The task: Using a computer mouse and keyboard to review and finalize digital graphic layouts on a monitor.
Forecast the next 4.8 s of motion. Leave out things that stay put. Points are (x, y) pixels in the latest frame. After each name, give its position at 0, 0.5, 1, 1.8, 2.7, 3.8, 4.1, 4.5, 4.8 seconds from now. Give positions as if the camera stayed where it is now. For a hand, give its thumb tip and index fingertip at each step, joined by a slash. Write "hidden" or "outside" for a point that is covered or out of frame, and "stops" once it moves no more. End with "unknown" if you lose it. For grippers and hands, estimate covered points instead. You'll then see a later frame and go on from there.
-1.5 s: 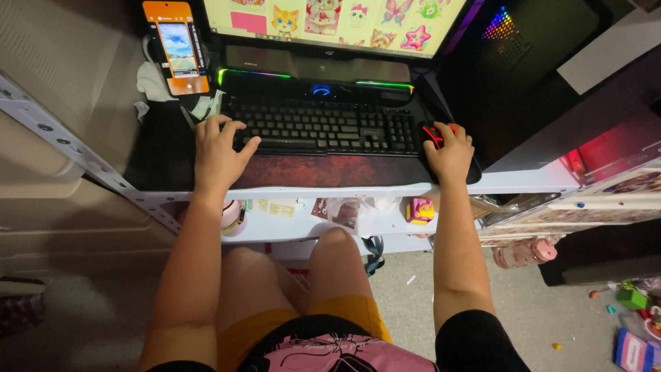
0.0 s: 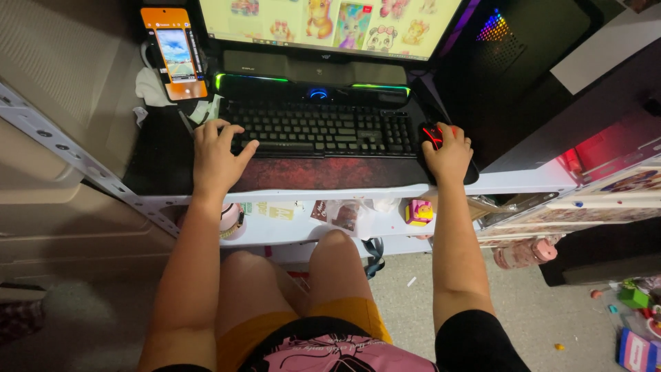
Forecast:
left hand: (255, 142)/(240, 133) (255, 142)/(240, 133) (255, 143)/(240, 133) (255, 143)/(240, 133) (251, 136)/(240, 126) (267, 257)/(266, 257) (258, 290)/(256, 292) (350, 269)/(342, 274) (361, 277)/(349, 284)

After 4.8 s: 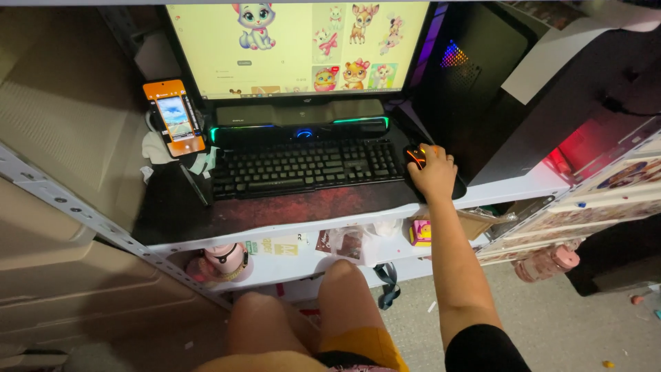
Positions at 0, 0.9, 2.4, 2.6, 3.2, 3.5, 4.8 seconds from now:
left hand: (352, 301)/(341, 309) (181, 164)/(188, 169) (203, 173)/(203, 175) (205, 173)/(205, 173) (228, 179)/(218, 167) stops

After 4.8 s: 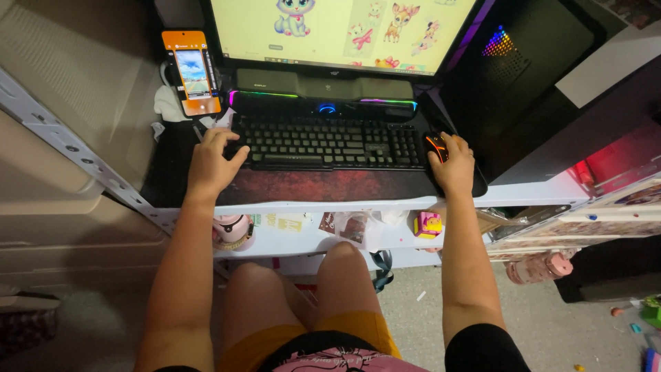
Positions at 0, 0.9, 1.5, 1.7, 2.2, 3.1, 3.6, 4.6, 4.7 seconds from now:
left hand: (247, 149)/(237, 139) (259, 155)/(241, 131) (268, 163)/(247, 131) stops

